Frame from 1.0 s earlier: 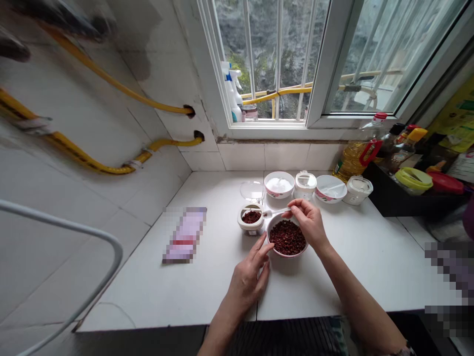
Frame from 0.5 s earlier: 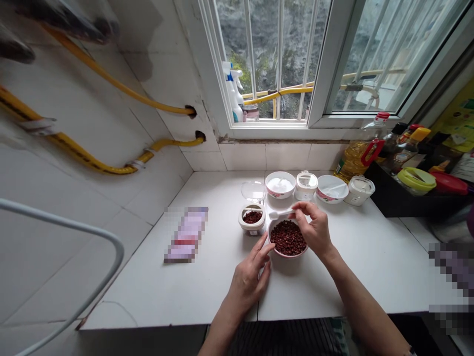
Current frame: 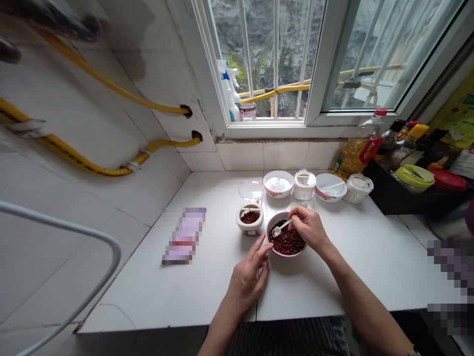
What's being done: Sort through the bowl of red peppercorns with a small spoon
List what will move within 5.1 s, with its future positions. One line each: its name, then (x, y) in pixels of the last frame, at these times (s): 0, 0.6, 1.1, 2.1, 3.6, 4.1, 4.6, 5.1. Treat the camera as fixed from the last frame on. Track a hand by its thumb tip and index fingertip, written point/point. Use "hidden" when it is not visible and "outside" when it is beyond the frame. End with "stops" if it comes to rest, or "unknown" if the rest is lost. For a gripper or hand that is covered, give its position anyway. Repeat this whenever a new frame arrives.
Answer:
small white plastic spoon: (283, 226) (283, 223) (256, 212) (286, 226) (264, 210) (285, 224) (283, 226) (283, 227)
right hand: (292, 218)/(288, 222) (296, 213)/(293, 214) (272, 218)/(263, 221) (295, 219)/(288, 224) (277, 210)/(271, 210) (294, 215)/(289, 219) stops

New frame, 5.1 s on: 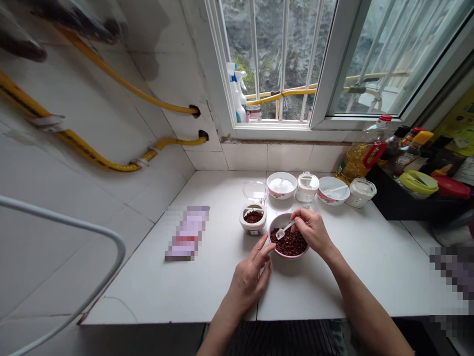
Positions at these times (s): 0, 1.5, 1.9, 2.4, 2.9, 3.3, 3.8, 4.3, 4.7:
small white plastic spoon: (286, 228) (283, 231) (284, 228) (275, 212) (286, 219) (285, 225) (285, 225) (267, 209) (285, 215)
right hand: (296, 218)/(292, 223) (292, 221)/(288, 226) (294, 219)/(291, 222) (288, 207)/(285, 209) (298, 212)/(292, 214) (295, 217)/(290, 220) (297, 214)/(294, 217) (282, 209)/(276, 210) (298, 210)/(292, 213)

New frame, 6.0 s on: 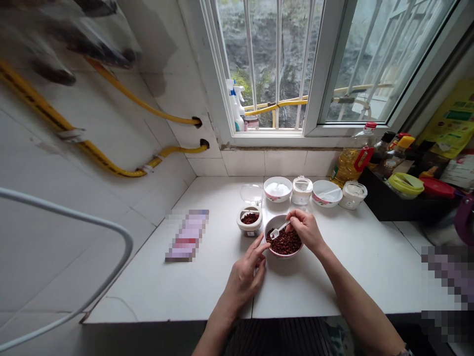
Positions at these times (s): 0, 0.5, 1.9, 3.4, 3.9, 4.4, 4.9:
small white plastic spoon: (280, 228) (260, 213) (280, 233) (262, 211) (285, 222) (281, 227) (282, 228)
right hand: (290, 220)/(286, 222) (273, 214)/(267, 214) (288, 222)/(284, 228) (275, 211)/(272, 211) (294, 216)/(290, 220) stops

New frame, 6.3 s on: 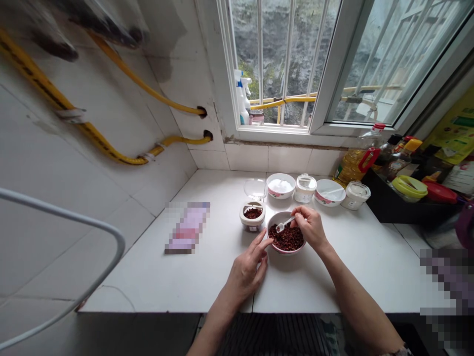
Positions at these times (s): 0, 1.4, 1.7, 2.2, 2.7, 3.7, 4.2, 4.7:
small white plastic spoon: (286, 222) (265, 210) (284, 222) (283, 225) (283, 226) (267, 209) (260, 213) (290, 216)
right hand: (295, 215)/(292, 218) (280, 212)/(272, 213) (294, 216)/(289, 220) (294, 215)/(289, 218) (294, 216)/(290, 218) (282, 211)/(273, 211) (273, 214)/(261, 215) (298, 211)/(294, 214)

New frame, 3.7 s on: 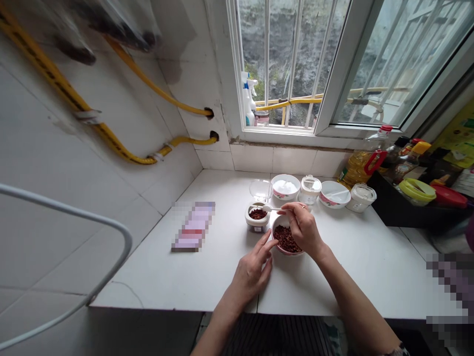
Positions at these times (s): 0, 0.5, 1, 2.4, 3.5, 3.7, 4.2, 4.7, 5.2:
small white plastic spoon: (273, 210) (265, 213) (295, 218) (290, 224) (266, 211) (287, 215) (287, 226) stops
right hand: (287, 212)/(278, 212) (278, 215)/(266, 216) (303, 212)/(298, 216) (299, 215)/(295, 219) (279, 215)/(270, 217) (300, 211)/(293, 213) (296, 219)/(292, 221) (296, 218)/(292, 220) (297, 214)/(294, 217)

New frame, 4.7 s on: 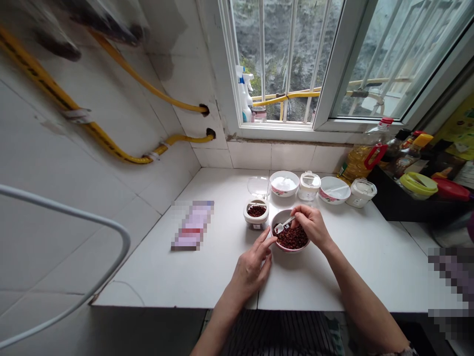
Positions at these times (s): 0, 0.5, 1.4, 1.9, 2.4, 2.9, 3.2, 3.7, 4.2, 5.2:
small white plastic spoon: (285, 223) (286, 220) (290, 222) (286, 226) (287, 223) (290, 216) (281, 205) (283, 210) (284, 222) (277, 202)
left hand: (267, 255)/(278, 240) (267, 255)/(278, 240) (267, 254)/(278, 238) (267, 253)/(278, 239) (266, 252)/(277, 238) (270, 242)/(276, 236) (268, 243)/(276, 234) (265, 245)/(276, 236) stops
right hand: (295, 215)/(291, 217) (296, 211)/(293, 213) (302, 215)/(296, 219) (296, 217)/(292, 221) (297, 214)/(294, 220) (302, 207)/(299, 210) (297, 200)/(293, 201) (296, 205)/(290, 208) (294, 216)/(288, 220) (293, 201)/(287, 201)

